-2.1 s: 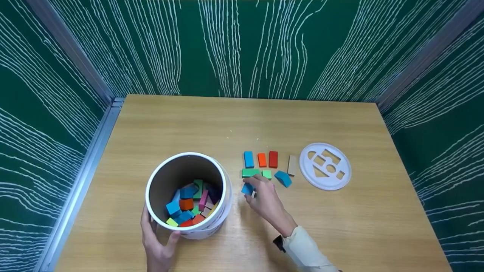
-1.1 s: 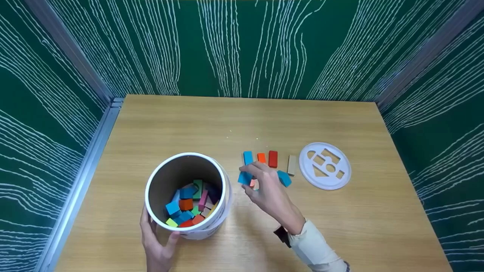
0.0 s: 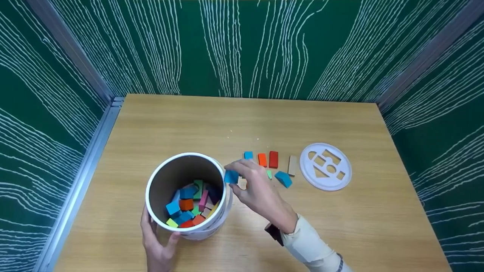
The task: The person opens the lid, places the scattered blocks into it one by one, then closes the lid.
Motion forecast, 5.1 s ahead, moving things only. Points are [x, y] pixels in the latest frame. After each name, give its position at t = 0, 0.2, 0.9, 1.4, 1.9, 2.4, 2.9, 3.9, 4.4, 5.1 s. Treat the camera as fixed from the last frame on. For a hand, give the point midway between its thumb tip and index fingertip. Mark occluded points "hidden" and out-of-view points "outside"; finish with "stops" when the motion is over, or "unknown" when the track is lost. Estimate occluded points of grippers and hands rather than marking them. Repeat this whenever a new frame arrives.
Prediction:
blue wooden cube: [231, 177] [229, 176] [219, 179] [209, 184] [203, 185] hidden hidden [208, 185] stops
right hand: [236, 176] [233, 176] [223, 179] [215, 184] [210, 186] [209, 185] [206, 189] [222, 184] [240, 179] [250, 185]

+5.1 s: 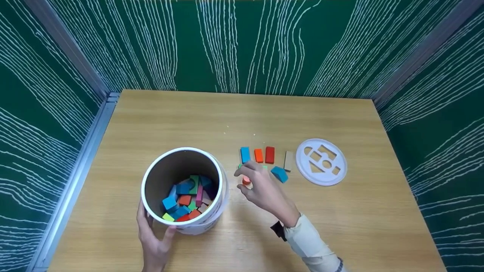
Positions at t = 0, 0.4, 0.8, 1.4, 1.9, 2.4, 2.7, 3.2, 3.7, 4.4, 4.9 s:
right hand: [246, 180] [250, 180] [253, 184] [258, 186] [259, 188] [262, 187] [262, 188] [262, 188] [263, 191] [260, 191] [258, 189]

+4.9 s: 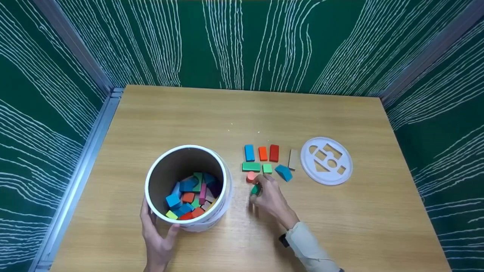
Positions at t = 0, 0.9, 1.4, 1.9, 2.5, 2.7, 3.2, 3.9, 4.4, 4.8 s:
dark green wooden cube: [255, 190] [256, 185] [257, 181] [256, 176] [249, 171] [249, 170] [243, 170] [233, 169] [225, 171] [220, 173]
right hand: [262, 187] [263, 183] [262, 180] [260, 176] [253, 170] [253, 170] [247, 170] [237, 169] [229, 171] [224, 172]

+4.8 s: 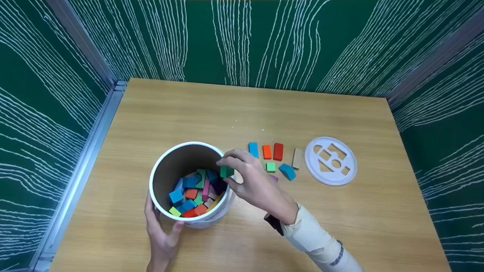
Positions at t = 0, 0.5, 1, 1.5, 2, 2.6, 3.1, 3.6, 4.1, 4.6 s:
dark green wooden cube: [226, 172] [218, 176] [211, 179] [209, 179] [212, 182] stops
right hand: [230, 171] [222, 176] [215, 180] [213, 181] [212, 181] [214, 179] [225, 175] [241, 174] [251, 177] [258, 179]

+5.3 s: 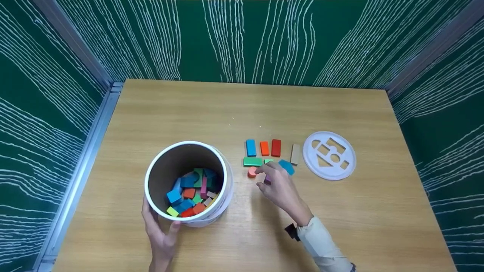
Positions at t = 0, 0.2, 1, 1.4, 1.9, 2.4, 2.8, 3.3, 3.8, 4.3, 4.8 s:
right hand: [265, 178] [267, 178] [275, 176] [277, 176] [276, 177] [275, 179] [276, 181] [279, 180] [277, 180] [277, 179] [275, 176]

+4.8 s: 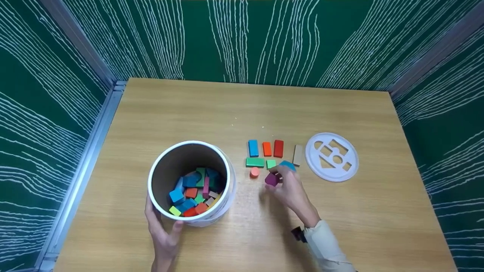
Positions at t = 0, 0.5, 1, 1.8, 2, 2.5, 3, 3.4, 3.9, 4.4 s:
purple wooden cube: [272, 179] [269, 178] [267, 176] [263, 175] [263, 175] [259, 173] [253, 172] [242, 172] [227, 173] [215, 178]
right hand: [277, 177] [273, 177] [271, 176] [267, 174] [267, 174] [263, 172] [256, 171] [245, 172] [230, 173] [216, 178]

